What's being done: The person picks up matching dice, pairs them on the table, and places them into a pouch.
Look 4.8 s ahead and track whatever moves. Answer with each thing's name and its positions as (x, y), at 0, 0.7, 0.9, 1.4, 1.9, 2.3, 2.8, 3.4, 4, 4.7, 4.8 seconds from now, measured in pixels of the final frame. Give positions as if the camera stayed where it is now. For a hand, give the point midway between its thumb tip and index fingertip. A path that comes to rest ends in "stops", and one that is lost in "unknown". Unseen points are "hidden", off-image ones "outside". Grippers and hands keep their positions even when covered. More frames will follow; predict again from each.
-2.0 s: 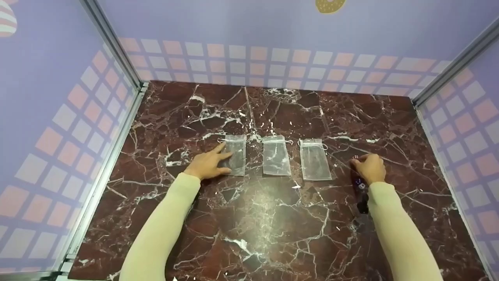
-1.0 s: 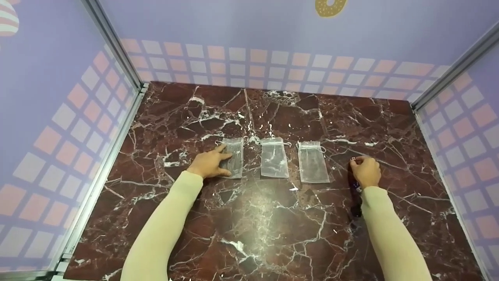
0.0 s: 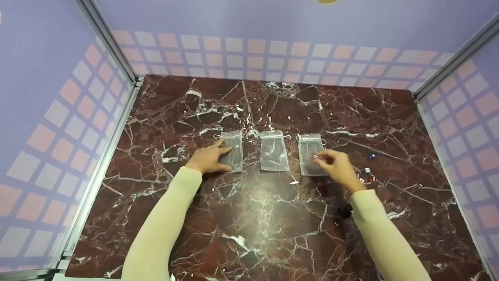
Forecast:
red die: (315, 157) (267, 184) (265, 181) stops
red die: (372, 179) (372, 179) (372, 179) (372, 179) (372, 179) (372, 179) (372, 179) (371, 180) (372, 179) (350, 168) (342, 167)
right hand: (312, 156) (264, 181) (262, 179) (263, 176) (286, 165) (325, 159) (372, 169) (369, 178) (370, 177) (346, 168) (339, 167)

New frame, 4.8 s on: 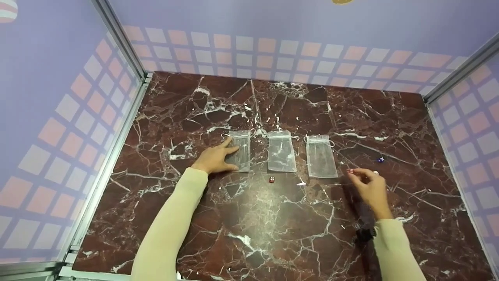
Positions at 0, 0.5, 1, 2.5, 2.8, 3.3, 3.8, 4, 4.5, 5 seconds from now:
red die: (351, 170) (317, 170) (289, 178) (281, 181) stops
sheer white drawstring pouch: (239, 151) (239, 151) (239, 151) (238, 151) (242, 148) (257, 164) (257, 175) stops
left hand: (237, 154) (237, 154) (237, 154) (225, 143) (232, 140) (242, 157) (242, 165) (243, 169) stops
right hand: (347, 170) (314, 169) (287, 176) (285, 175) (281, 165) (271, 157) (270, 170) (267, 172) (263, 176) (280, 174)

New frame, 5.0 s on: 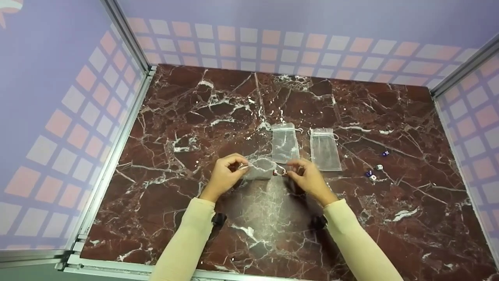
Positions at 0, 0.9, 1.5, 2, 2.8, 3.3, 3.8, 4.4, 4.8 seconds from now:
red die: (285, 173) (287, 163) (273, 159) (266, 162) (262, 176) stops
right hand: (284, 166) (283, 162) (269, 159) (262, 162) (262, 162) (264, 161) (281, 150) (274, 169) (273, 170)

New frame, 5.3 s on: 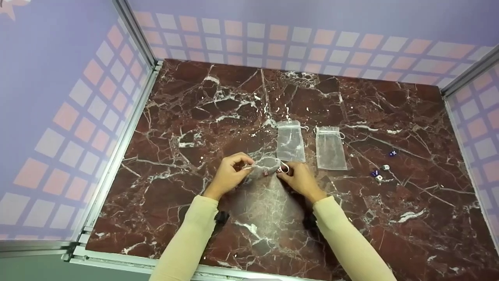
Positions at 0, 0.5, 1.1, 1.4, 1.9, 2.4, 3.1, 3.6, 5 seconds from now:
red die: (279, 171) (282, 168) (287, 155) (283, 151) (271, 159) hidden hidden hidden (249, 173)
left hand: (251, 163) (251, 163) (251, 163) (251, 163) (251, 163) (251, 164) (248, 163) (248, 162) (237, 154)
right hand: (278, 170) (280, 166) (283, 154) (280, 151) (268, 158) (265, 160) (274, 161) (277, 160) (279, 156)

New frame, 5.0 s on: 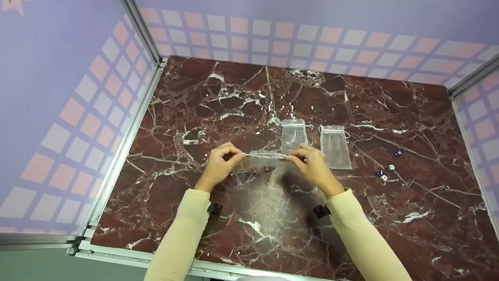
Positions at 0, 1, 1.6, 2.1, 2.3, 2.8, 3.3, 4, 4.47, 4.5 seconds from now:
red die: (253, 171) (248, 162) (249, 160) (249, 154) (249, 154) (249, 154) hidden hidden hidden hidden
red die: (267, 169) (262, 161) (263, 160) (263, 155) (263, 155) (263, 155) hidden hidden hidden hidden
sheer white drawstring pouch: (262, 162) (258, 150) (258, 146) (259, 139) (259, 139) (265, 136) stops
left hand: (241, 152) (229, 127) (226, 121) (228, 114) (228, 113) (232, 112) (272, 125) (293, 147) stops
right hand: (284, 155) (287, 136) (289, 130) (289, 128) (291, 127) (304, 133) (303, 138) (305, 139) (327, 130) (331, 130)

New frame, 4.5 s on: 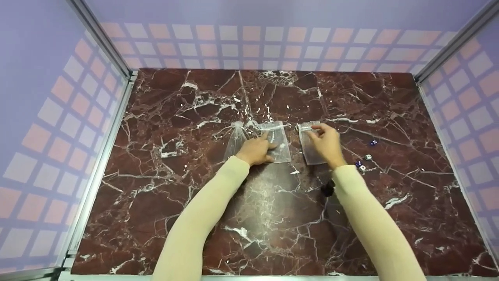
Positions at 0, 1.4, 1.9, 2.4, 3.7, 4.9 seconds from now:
blue die: (373, 143) (372, 142) (367, 140) (338, 142) (290, 169) (290, 170)
right hand: (307, 127) (369, 138) (363, 137) (335, 139) (286, 167) (310, 149)

